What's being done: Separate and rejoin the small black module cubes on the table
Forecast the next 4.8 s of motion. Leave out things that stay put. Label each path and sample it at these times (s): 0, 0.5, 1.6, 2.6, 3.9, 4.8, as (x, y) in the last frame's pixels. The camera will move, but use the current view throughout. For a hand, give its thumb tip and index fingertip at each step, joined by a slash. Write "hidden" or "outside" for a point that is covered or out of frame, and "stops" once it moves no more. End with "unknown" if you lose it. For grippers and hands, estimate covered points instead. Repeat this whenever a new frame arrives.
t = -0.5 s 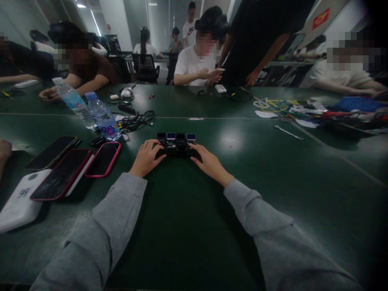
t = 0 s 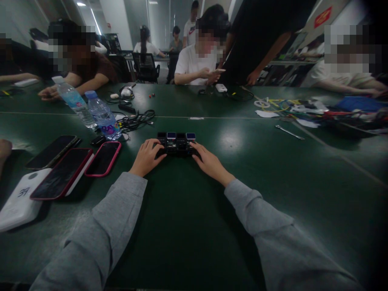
left hand: (164, 155)/(163, 148) (164, 155)/(163, 149) (164, 154)/(163, 149) (165, 154)/(163, 149) (146, 138)/(149, 138) (148, 139)/(151, 139)
right hand: (194, 156)/(191, 143) (194, 157)/(191, 143) (192, 159)/(190, 143) (191, 159)/(190, 142) (204, 143)/(202, 136) (206, 142)/(204, 138)

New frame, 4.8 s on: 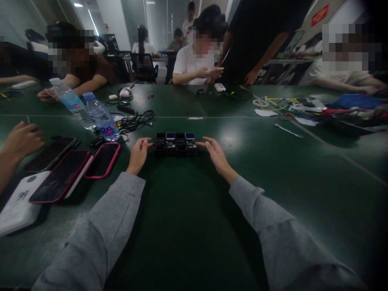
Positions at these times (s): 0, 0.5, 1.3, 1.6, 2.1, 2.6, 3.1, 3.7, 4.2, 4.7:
left hand: (147, 140)/(151, 140) (148, 140)/(152, 140) (151, 141)/(154, 141) (153, 143)/(154, 141) (156, 146)/(154, 142) (156, 146)/(156, 143) (154, 144)/(154, 142) (154, 145)/(143, 154) (152, 142)/(141, 154) (154, 148)/(144, 155)
right hand: (205, 142)/(203, 138) (206, 142)/(203, 139) (205, 142)/(203, 139) (204, 143)/(203, 139) (204, 144)/(202, 140) (203, 144)/(202, 140) (195, 151)/(193, 143) (194, 154)/(194, 146) stops

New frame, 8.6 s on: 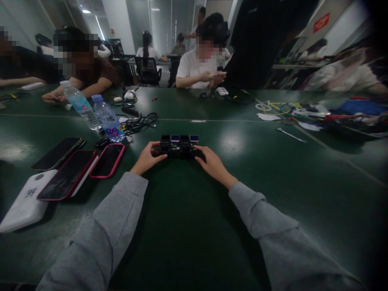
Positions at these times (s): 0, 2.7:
module cube with silver-rimmed screen: (195, 145) outside
right hand: (197, 158)/(195, 147) (305, 179)/(317, 160)

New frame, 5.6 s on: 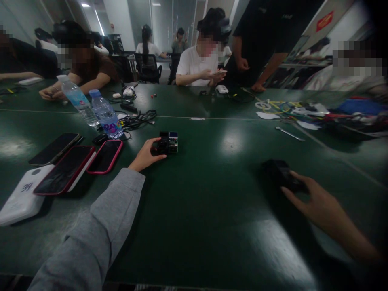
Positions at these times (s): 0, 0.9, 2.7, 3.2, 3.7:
module cube with silver-rimmed screen: (173, 142) (175, 142) (200, 172) hidden hidden

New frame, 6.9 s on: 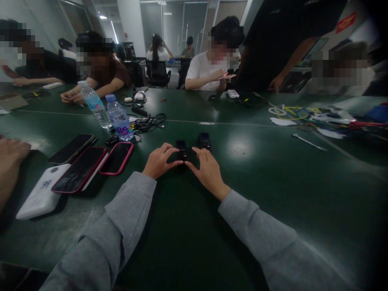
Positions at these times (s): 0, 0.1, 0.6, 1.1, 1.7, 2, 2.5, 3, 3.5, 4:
black module cube: (205, 142) (205, 142) (205, 144) (205, 144) (204, 144) (201, 147) (192, 147) stops
left hand: (181, 162)/(178, 151) (184, 165)/(180, 156) (183, 164)/(179, 159) (183, 164)/(179, 158) (181, 163)/(178, 157) (179, 160)/(176, 155) (179, 160)/(179, 155) (179, 160)/(180, 156) (186, 164)/(183, 142) (184, 162)/(183, 141)
right hand: (187, 162)/(193, 149) (193, 159)/(197, 150) (201, 156)/(205, 150) (203, 156)/(204, 149) (204, 157)/(203, 150) (203, 158)/(198, 154) (198, 161)/(191, 156) (197, 161)/(190, 156) (195, 161)/(195, 147) (191, 163)/(188, 148)

